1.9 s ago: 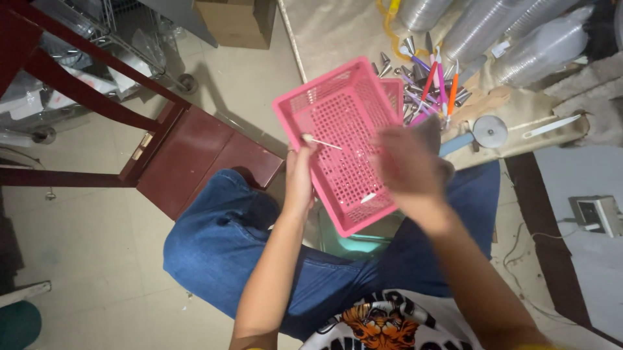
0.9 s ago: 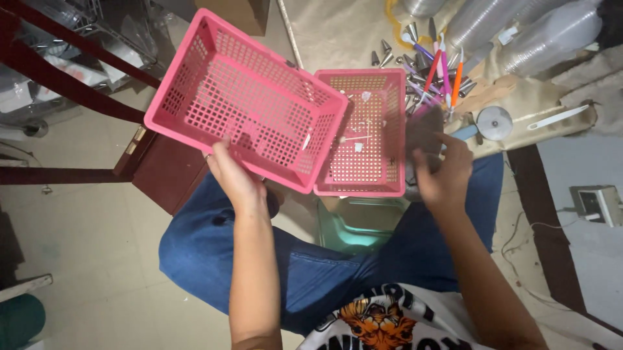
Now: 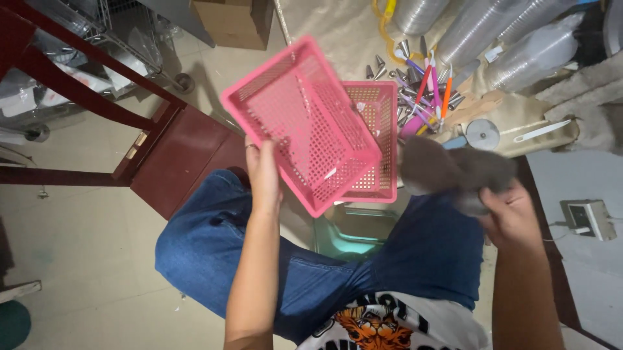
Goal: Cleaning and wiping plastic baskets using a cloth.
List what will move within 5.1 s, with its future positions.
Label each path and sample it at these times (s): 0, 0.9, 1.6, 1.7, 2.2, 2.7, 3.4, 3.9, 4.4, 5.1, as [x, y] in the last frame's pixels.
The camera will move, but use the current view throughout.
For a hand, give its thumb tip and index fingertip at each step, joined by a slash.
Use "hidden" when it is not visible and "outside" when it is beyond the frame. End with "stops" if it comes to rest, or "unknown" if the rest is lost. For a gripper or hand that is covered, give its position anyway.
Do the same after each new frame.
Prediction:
pink perforated plastic basket: [300, 126] [340, 147] [354, 157] [355, 161] [334, 141] [341, 149] [350, 154] [324, 136] [336, 144] [351, 148]
gray cloth: [458, 171] [381, 160] [369, 156] [373, 159] [359, 182] [363, 160] [363, 152] [355, 186] [347, 149] [311, 154]
left hand: [269, 139]/[263, 123] [303, 149]/[297, 125] [323, 168]/[301, 114] [321, 170]/[303, 116] [297, 158]/[284, 122] [308, 164]/[294, 121] [316, 167]/[298, 124] [288, 157]/[264, 122] [305, 164]/[284, 123] [309, 164]/[299, 131]
right hand: [476, 186]/[473, 177] [376, 179]/[373, 143] [372, 128]/[371, 101] [376, 134]/[375, 109] [358, 153]/[359, 134] [366, 127]/[362, 103] [366, 112]/[366, 92] [357, 150]/[356, 138] [351, 113]/[350, 88] [313, 141]/[303, 117]

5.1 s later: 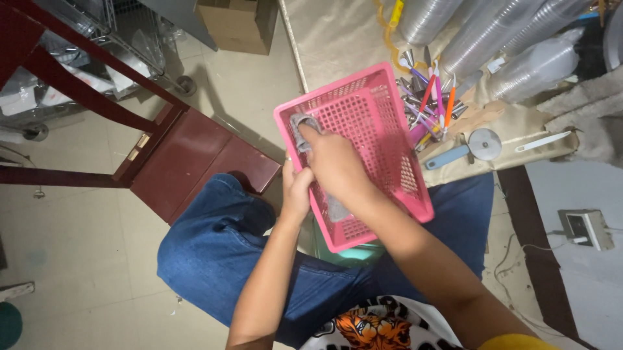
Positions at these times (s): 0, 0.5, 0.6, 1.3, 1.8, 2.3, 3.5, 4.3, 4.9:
pink perforated plastic basket: [354, 156] [344, 155] [340, 153] [328, 148] [359, 165] [326, 150] [323, 146] [310, 127] [304, 135]
gray cloth: [316, 160] [322, 191] [321, 195] [317, 195] [332, 178] [339, 201] [335, 194] [375, 198] [348, 197]
left hand: [313, 170]/[304, 137] [295, 155]/[300, 139] [289, 154]/[294, 139] [280, 153]/[275, 131] [316, 161]/[307, 132] [286, 152]/[268, 125] [298, 165]/[260, 134] [281, 161]/[249, 140] [274, 162]/[252, 142]
right hand: [318, 148]/[309, 124] [325, 183]/[309, 163] [327, 192]/[310, 173] [325, 205]/[312, 193] [329, 170]/[322, 158] [332, 219]/[329, 218] [338, 208]/[343, 198] [369, 174]/[364, 150] [354, 207]/[344, 180]

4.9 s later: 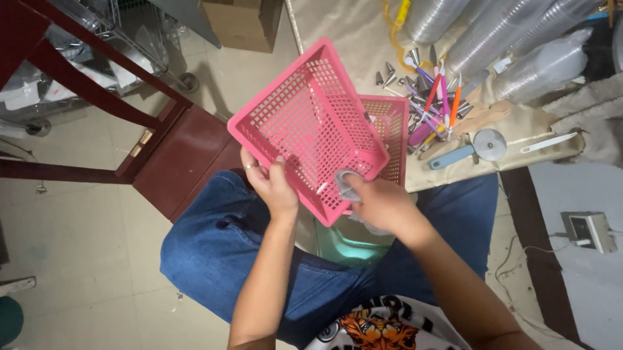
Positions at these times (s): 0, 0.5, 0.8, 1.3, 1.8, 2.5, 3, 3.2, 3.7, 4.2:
pink perforated plastic basket: [310, 131] [303, 130] [307, 125] [326, 104] [309, 103] [348, 108] [325, 95] [318, 93] [306, 94] [322, 97]
gray cloth: [352, 194] [331, 201] [340, 198] [376, 197] [346, 186] [357, 227] [342, 233] [339, 230] [337, 230] [363, 201]
left hand: [279, 157]/[256, 137] [275, 161]/[249, 139] [279, 161]/[252, 140] [299, 147]/[305, 141] [318, 151]/[326, 143] [328, 160]/[316, 136] [315, 159]/[297, 137] [309, 156]/[294, 137] [299, 156]/[284, 137] [304, 159]/[289, 132]
right hand: [358, 204]/[348, 177] [338, 218]/[323, 194] [336, 221]/[333, 196] [388, 204]/[373, 182] [355, 196]/[342, 176] [327, 215]/[319, 178] [314, 209]/[308, 174] [317, 210]/[308, 177] [311, 212]/[302, 177] [345, 190]/[346, 165]

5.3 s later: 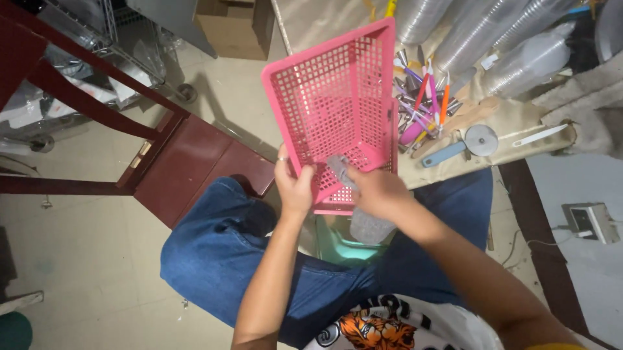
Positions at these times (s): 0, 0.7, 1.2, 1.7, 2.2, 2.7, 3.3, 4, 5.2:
pink perforated plastic basket: [336, 112] [329, 106] [346, 115] [332, 104] [320, 97] [326, 105] [147, 100] [165, 110] [301, 89]
gray cloth: [362, 206] [382, 202] [381, 209] [382, 207] [358, 208] [355, 211] [319, 192] [310, 154] [350, 185]
left hand: [311, 165]/[301, 138] [308, 164]/[298, 136] [317, 165]/[305, 135] [309, 164]/[300, 137] [306, 156]/[303, 143] [308, 155]/[305, 138] [191, 154]/[192, 138] [195, 156]/[198, 136] [295, 157]/[274, 132]
right hand: [355, 193]/[345, 167] [365, 165]/[371, 153] [360, 163]/[358, 153] [366, 160]/[367, 156] [319, 175]/[319, 167] [321, 189]/[314, 178] [290, 154]/[299, 141] [312, 124]/[298, 122] [311, 185]/[306, 172]

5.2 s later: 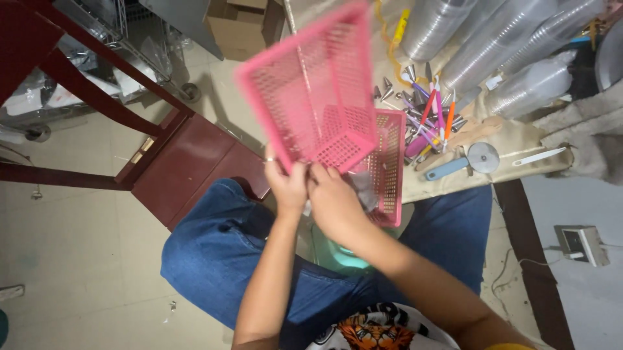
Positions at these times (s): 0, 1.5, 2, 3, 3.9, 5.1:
pink perforated plastic basket: [313, 95] [311, 100] [284, 94] [216, 85] [271, 95] [293, 99]
gray cloth: [356, 191] [335, 179] [334, 229] [368, 213] [313, 144] [335, 168]
left hand: [304, 161]/[284, 136] [306, 161]/[292, 140] [293, 166]/[275, 142] [250, 148]/[239, 138] [276, 161]/[266, 134] [285, 166]/[268, 132]
right hand: [318, 189]/[313, 176] [322, 207]/[310, 176] [323, 209]/[308, 181] [387, 182]/[383, 164] [324, 124]/[304, 83] [336, 163]/[332, 142]

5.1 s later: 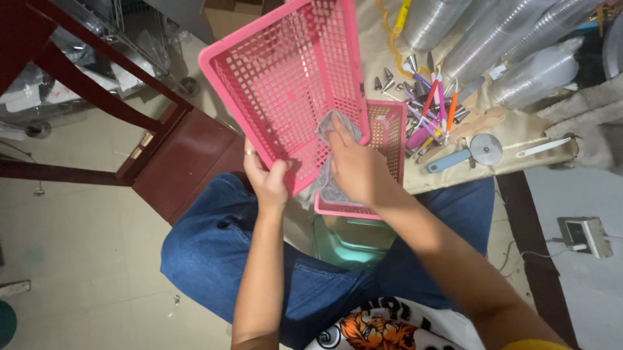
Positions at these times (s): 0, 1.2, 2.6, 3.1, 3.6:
pink perforated plastic basket: [290, 89] [280, 79] [343, 95] [355, 106] [369, 107]
gray cloth: [333, 160] [310, 200] [401, 107] [398, 107] [388, 134]
left hand: [283, 159]/[265, 124] [283, 155]/[260, 130] [328, 163]/[314, 131] [337, 167]/[323, 134] [348, 165]/[333, 139]
right hand: [335, 156]/[330, 134] [300, 190]/[295, 165] [351, 107]/[348, 81] [360, 87]/[368, 53] [333, 106]/[327, 85]

